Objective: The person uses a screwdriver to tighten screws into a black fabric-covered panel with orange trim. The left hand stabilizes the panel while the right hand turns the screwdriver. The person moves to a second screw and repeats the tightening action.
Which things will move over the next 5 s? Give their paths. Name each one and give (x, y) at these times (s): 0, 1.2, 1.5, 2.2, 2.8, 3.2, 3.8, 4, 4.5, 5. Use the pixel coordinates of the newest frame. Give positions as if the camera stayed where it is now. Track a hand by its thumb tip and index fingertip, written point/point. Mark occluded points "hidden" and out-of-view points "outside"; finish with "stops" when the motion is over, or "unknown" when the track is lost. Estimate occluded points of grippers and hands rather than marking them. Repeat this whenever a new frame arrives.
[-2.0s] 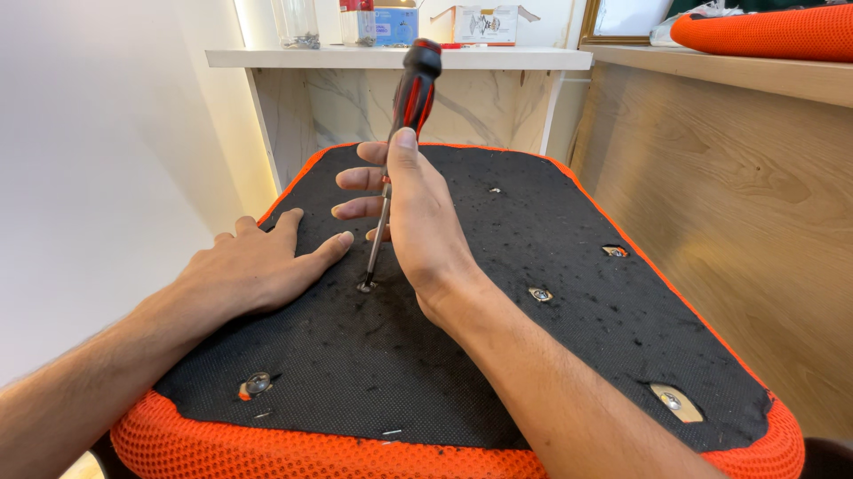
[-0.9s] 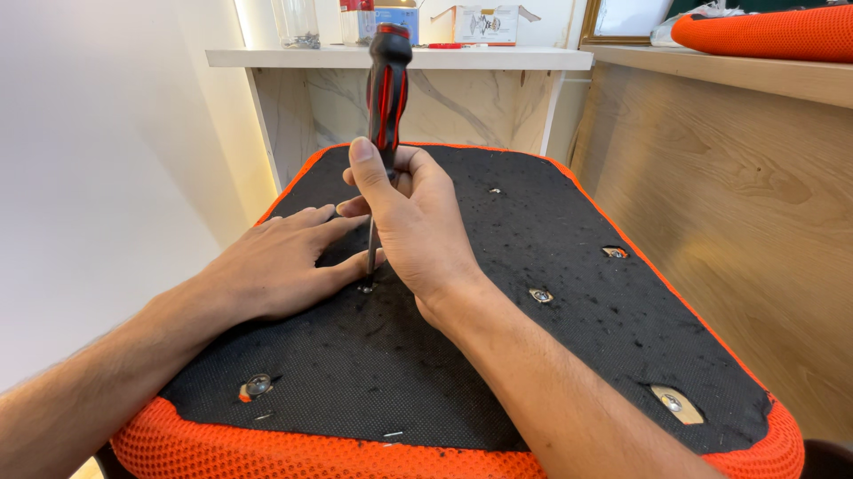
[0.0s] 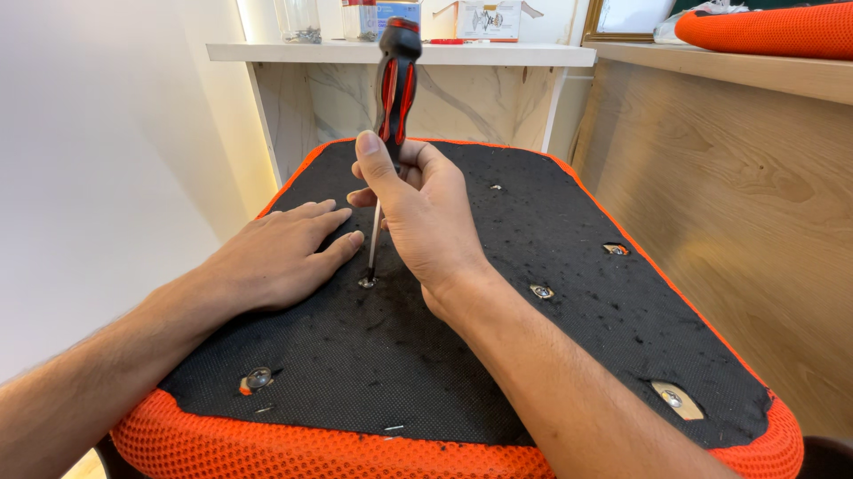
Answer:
red and black screwdriver: (391, 136) (440, 152) (447, 156) (447, 132) (406, 135) (393, 137) (401, 138) (417, 137) (422, 136) (403, 143)
left hand: (352, 238)/(339, 214) (375, 277)/(360, 217) (364, 290)/(366, 277) (363, 288)/(368, 277) (365, 286)/(365, 275) (368, 287)/(367, 273) (350, 289)/(361, 267) (356, 287)/(360, 273) (358, 289)/(367, 274) (335, 284)/(357, 268)
right hand: (369, 138)/(364, 158) (456, 147)/(429, 150) (464, 137)/(436, 144) (438, 123)/(431, 95) (405, 142)/(376, 132) (388, 147)/(366, 140) (387, 153)/(378, 142) (406, 139)/(396, 121) (409, 139)/(401, 123) (383, 150)/(381, 146)

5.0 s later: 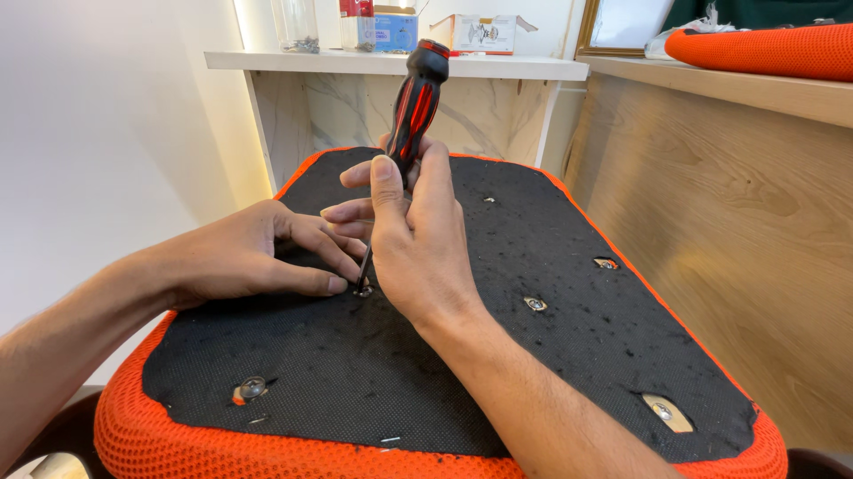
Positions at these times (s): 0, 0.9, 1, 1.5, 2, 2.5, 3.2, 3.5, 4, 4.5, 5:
red and black screwdriver: (403, 152) (407, 147) (403, 148) (400, 152) (392, 152) (393, 155) (382, 144) (396, 151) (378, 143) (385, 149) (392, 147)
left hand: (332, 290)/(354, 275) (336, 286)/(360, 278) (338, 286)/(363, 278) (353, 263)/(344, 213) (369, 248)/(347, 239) (360, 252)/(342, 244) (356, 250)/(348, 227) (354, 243)/(346, 220) (353, 246)/(347, 220) (353, 248)/(351, 209) (352, 246)/(343, 225)
right hand: (383, 158)/(381, 154) (392, 154)/(381, 137) (390, 155)/(375, 140) (378, 149)/(359, 170) (369, 153)/(358, 178) (372, 148)/(356, 175) (368, 147)/(351, 147) (376, 151)/(365, 165) (356, 149)/(353, 157) (348, 146)/(350, 168) (353, 150)/(353, 169)

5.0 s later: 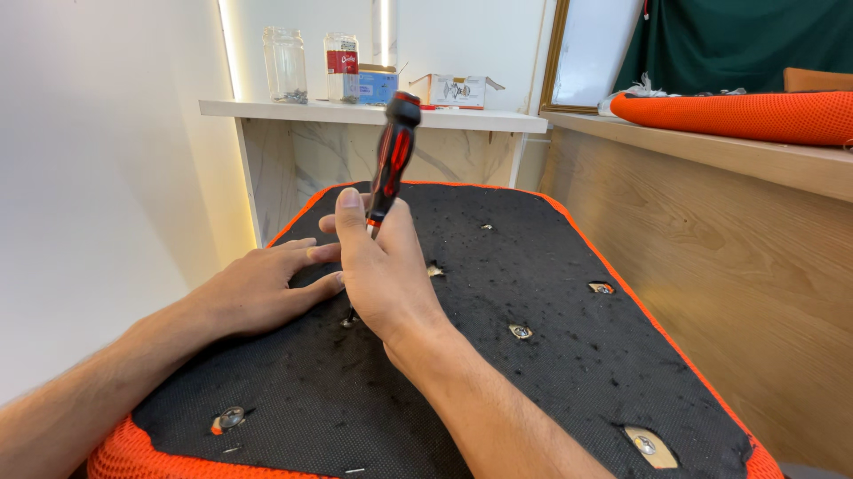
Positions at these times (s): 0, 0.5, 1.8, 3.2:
red and black screwdriver: (384, 192) (367, 191) (391, 199) (394, 202)
right hand: (348, 195)/(347, 211) (344, 188)/(330, 213) (367, 186)/(368, 203) (364, 197)/(364, 214)

